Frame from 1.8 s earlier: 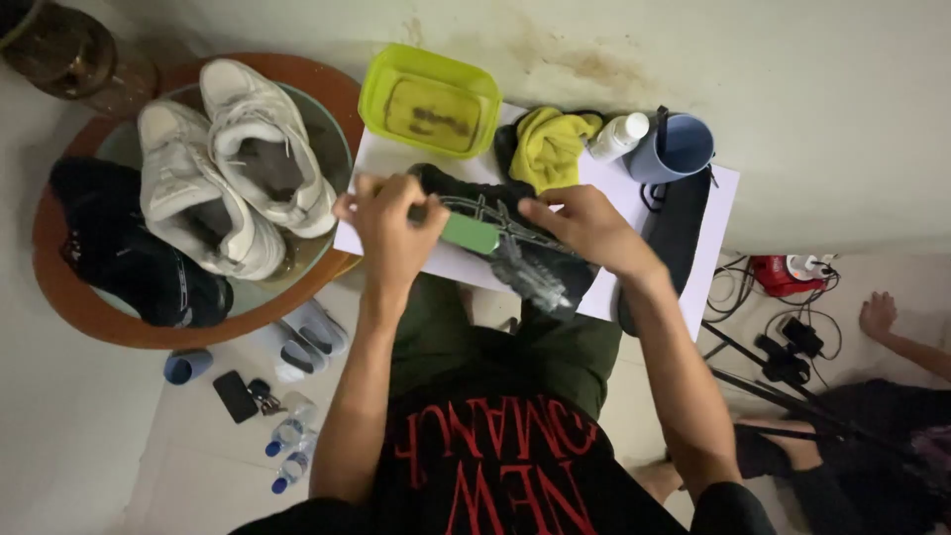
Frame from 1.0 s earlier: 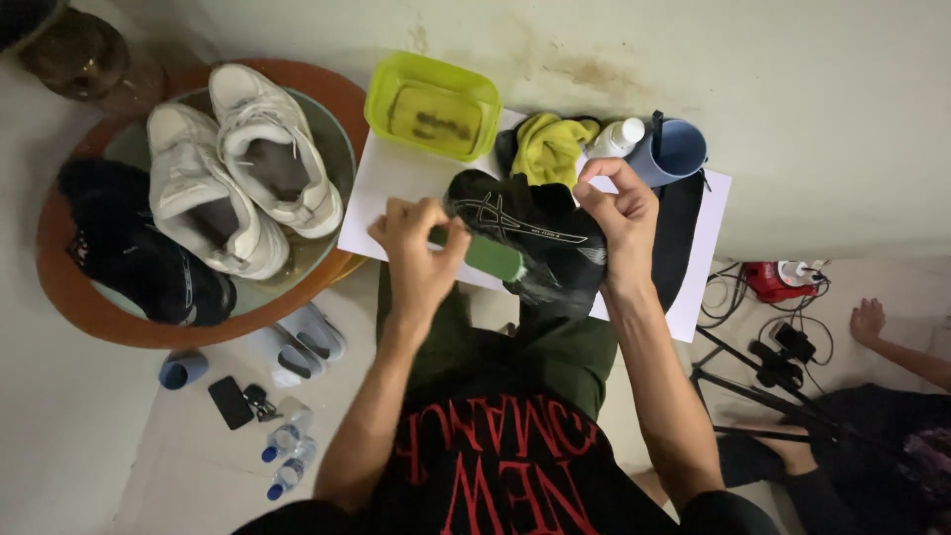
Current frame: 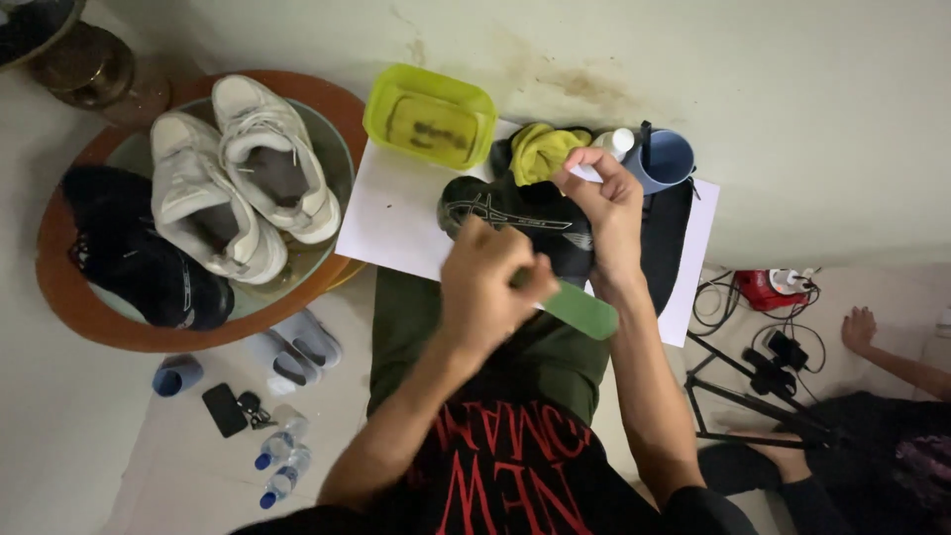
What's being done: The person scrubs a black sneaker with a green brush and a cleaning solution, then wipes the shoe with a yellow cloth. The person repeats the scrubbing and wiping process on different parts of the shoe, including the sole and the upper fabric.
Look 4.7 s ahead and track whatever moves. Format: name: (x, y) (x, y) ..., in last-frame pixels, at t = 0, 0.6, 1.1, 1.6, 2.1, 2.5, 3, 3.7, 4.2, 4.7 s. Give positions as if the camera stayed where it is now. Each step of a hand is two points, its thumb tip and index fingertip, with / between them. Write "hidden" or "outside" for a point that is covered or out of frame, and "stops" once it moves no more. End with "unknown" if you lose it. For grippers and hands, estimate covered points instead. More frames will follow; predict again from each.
black sneaker with white stripes: (523, 223) (532, 233) (541, 239) (540, 241) (542, 245) (544, 239) (545, 243) (551, 238) (549, 226) (565, 238)
green brush: (566, 303) (527, 288) (544, 269) (510, 251) (518, 284) (511, 246) (517, 277) (512, 246) (457, 226) (443, 189)
left hand: (542, 259)/(521, 275) (500, 247)/(479, 270) (520, 231)/(497, 251) (487, 223)/(467, 243) (507, 251)/(486, 264) (486, 220)/(471, 240) (509, 246)/(486, 260) (487, 217)/(475, 244) (430, 204)/(423, 225) (427, 187)/(417, 197)
right hand: (557, 178)/(568, 169) (569, 177)/(583, 166) (568, 183)/(582, 173) (579, 192)/(592, 186) (590, 199)/(604, 193) (598, 201)/(610, 199) (595, 205)/(610, 198) (616, 199)/(628, 196) (610, 166)/(613, 154) (630, 189)/(644, 165)

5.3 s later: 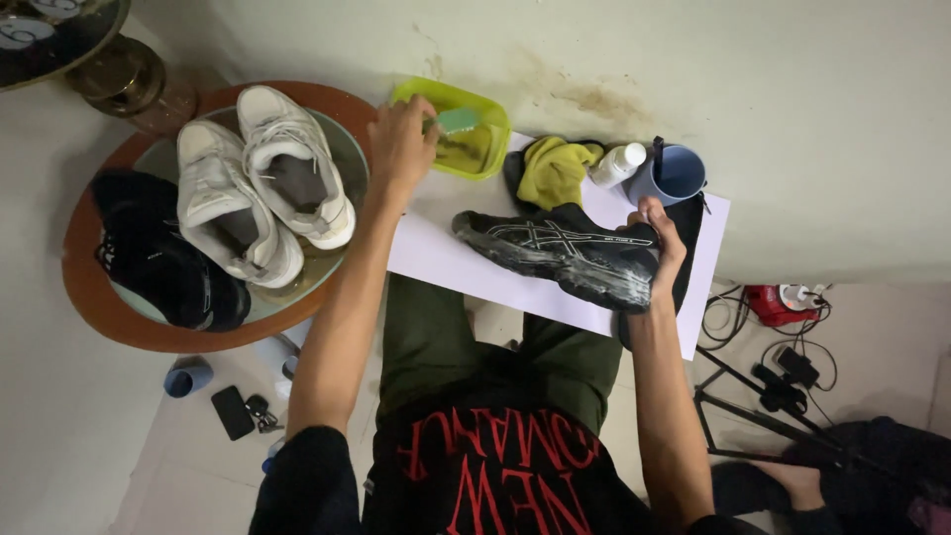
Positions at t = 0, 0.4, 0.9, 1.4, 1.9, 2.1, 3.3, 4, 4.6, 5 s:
black sneaker with white stripes: (562, 254) (536, 252) (529, 256) stops
green brush: (449, 122) (454, 128) (449, 175) (504, 260) (454, 234) (519, 267) (462, 238) (440, 225) (519, 272) (531, 275)
left hand: (434, 129)/(429, 116) (438, 135)/(432, 133) (437, 178)/(424, 172) (499, 248)/(488, 244) (459, 227)/(454, 225) (516, 253)/(511, 251) (455, 221)/(455, 225) (435, 212)/(435, 214) (514, 250)/(511, 251) (524, 253)/(521, 251)
right hand: (654, 212)/(647, 214) (618, 221)/(607, 220) (604, 229)/(586, 239) (575, 245)/(585, 265) (569, 247)/(585, 271) (562, 247)/(579, 267) (564, 240)/(577, 264) (570, 239)/(590, 268) (554, 236)/(582, 263) (548, 229)/(575, 257)

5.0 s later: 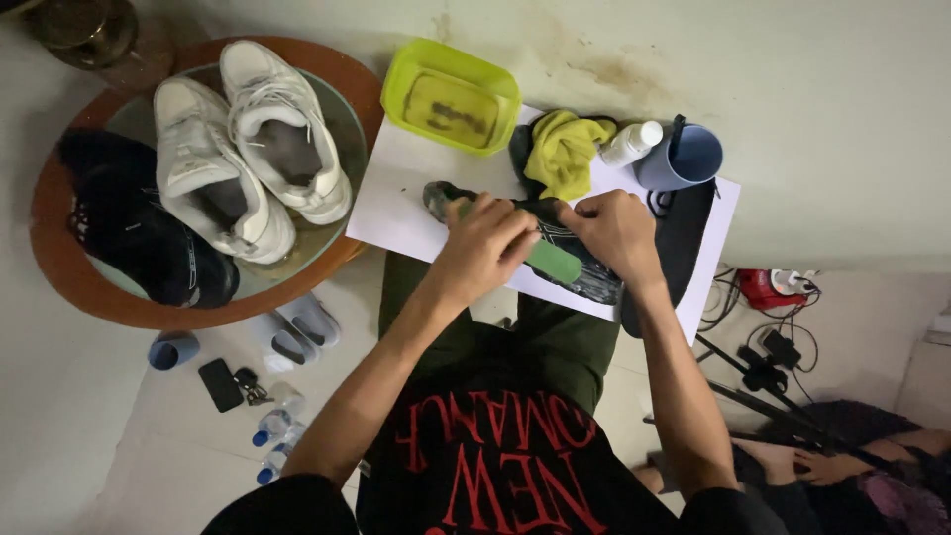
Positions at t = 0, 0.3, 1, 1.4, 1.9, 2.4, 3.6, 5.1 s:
black sneaker with white stripes: (535, 241) (540, 243) (540, 232) (545, 225) (558, 234) (574, 226) (549, 237) (552, 217)
green brush: (542, 257) (517, 241) (489, 217) (562, 278) (520, 227) (575, 274) (576, 227) (466, 214)
left hand: (536, 233)/(533, 232) (501, 219)/(502, 219) (481, 198)/(474, 193) (556, 250)/(550, 247) (503, 196)/(499, 195) (576, 209)/(554, 227) (580, 164)/(564, 168) (429, 201)/(449, 210)
right hand: (560, 207)/(586, 237) (566, 205)/(584, 233) (597, 233)/(578, 209) (582, 185)/(562, 179) (564, 196)/(580, 170) (547, 168)/(550, 158) (555, 166)/(549, 154) (575, 232)/(605, 148)

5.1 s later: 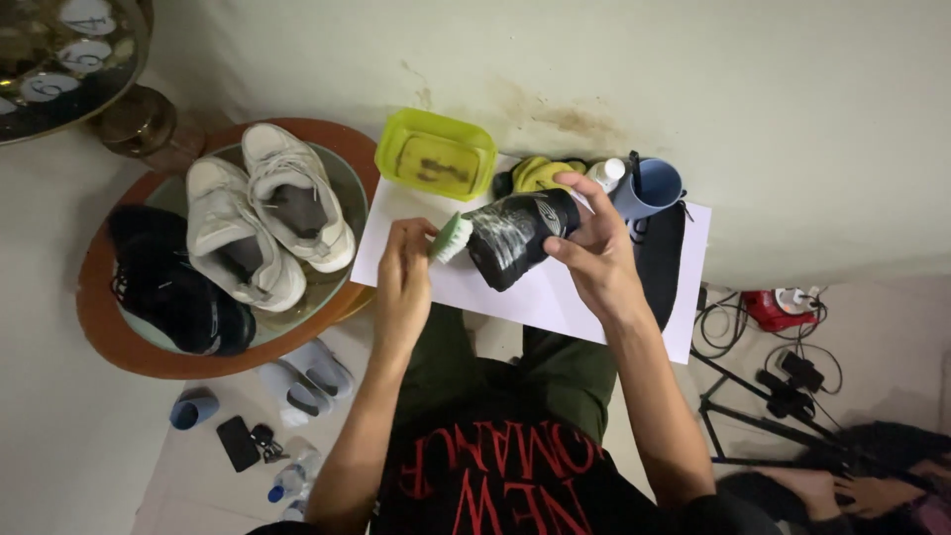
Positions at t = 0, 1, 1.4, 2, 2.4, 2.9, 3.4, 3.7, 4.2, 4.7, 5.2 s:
black sneaker with white stripes: (520, 235) (523, 270) (522, 274) (521, 274) (500, 261) (487, 254) (501, 253) (518, 271) (496, 250) (462, 245) (463, 242)
green brush: (447, 239) (410, 143) (405, 154) stops
yellow and dark cloth: (541, 174) (541, 174) (541, 174) (541, 174) (520, 203) (527, 205) (549, 146) (505, 190) (522, 217) (487, 216) (516, 232)
left hand: (416, 231)/(435, 239) (410, 169)/(397, 140) (420, 254)/(424, 211) (455, 288)/(448, 245) (456, 260)/(454, 225) (436, 233)/(447, 205) (474, 231)/(480, 206) (506, 231)/(512, 208) (475, 219)/(482, 196) (408, 211)/(418, 196) (401, 207)/(407, 192)
right hand: (540, 245)/(557, 174) (610, 231)/(602, 240) (610, 232)/(595, 245) (547, 215)/(533, 195) (540, 204)/(520, 188) (531, 211)/(516, 191) (576, 156)/(579, 102) (506, 231)/(505, 203) (529, 250)/(534, 242) (501, 260)/(515, 261) (522, 283)/(540, 277)

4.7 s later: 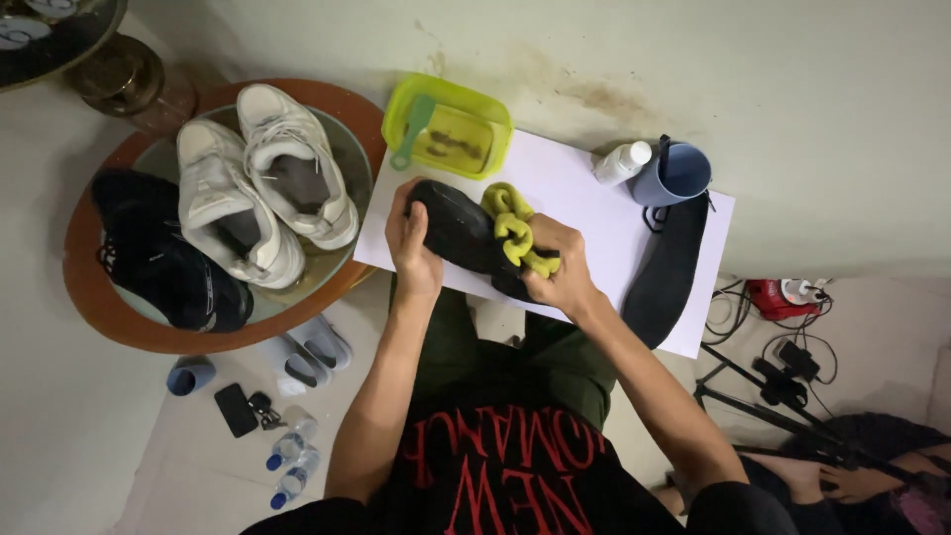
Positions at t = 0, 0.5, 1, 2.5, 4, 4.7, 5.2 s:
black sneaker with white stripes: (473, 238) (473, 234) (471, 231) (481, 243) (481, 243) (492, 257) (496, 274)
yellow and dark cloth: (517, 232) (540, 240) (523, 243) (578, 232) (563, 264) (567, 218) (553, 185)
left hand: (416, 199)/(426, 183) (407, 195)/(413, 178) (411, 196)/(421, 179) (395, 194)/(414, 186) (381, 191)/(386, 185) (448, 255)/(419, 206) (433, 290)/(415, 264)
right hand: (515, 256)/(529, 257) (534, 277)/(553, 271) (500, 264)/(503, 253) (584, 231)/(576, 211) (543, 284)/(549, 268) (561, 224)/(568, 204) (548, 187)/(562, 147)

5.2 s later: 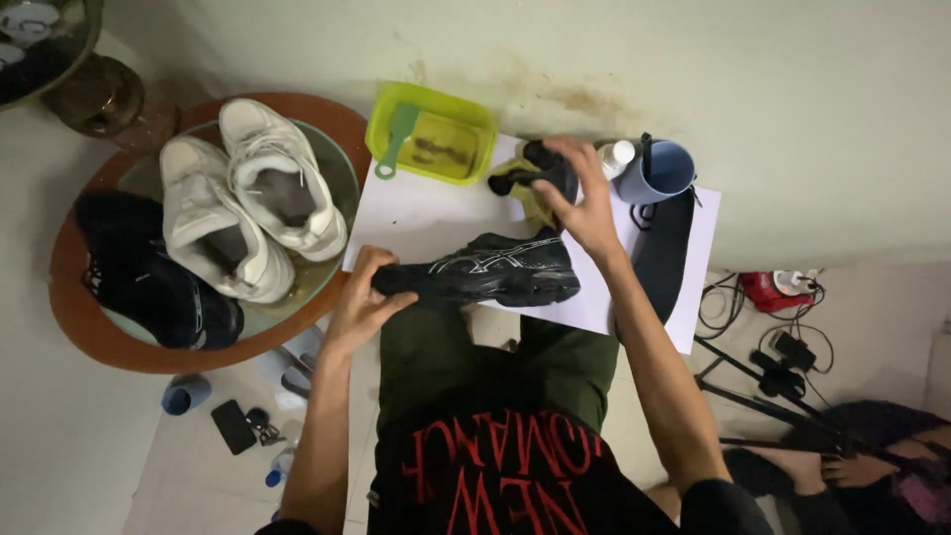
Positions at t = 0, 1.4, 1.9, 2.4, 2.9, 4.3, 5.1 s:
black sneaker with white stripes: (483, 273) (537, 214) (514, 220) (511, 231) (512, 228) (519, 226) (509, 219)
green brush: (397, 138) (402, 124) (474, 172) (535, 230) (491, 207) (538, 199) (513, 205)
yellow and dark cloth: (535, 181) (510, 168) hidden hidden hidden hidden hidden
left hand: (420, 293)/(401, 267) (386, 134)/(390, 141) (457, 178)/(461, 155) (526, 235)/(529, 215) (475, 216)/(471, 189) (534, 216)/(524, 206) (501, 217)/(479, 211)
right hand: (530, 183)/(543, 141) (563, 136)/(552, 129) (522, 132)/(515, 135) (505, 183)/(511, 143) (541, 134)/(511, 163) (535, 148)/(531, 119) (545, 122)/(528, 130)

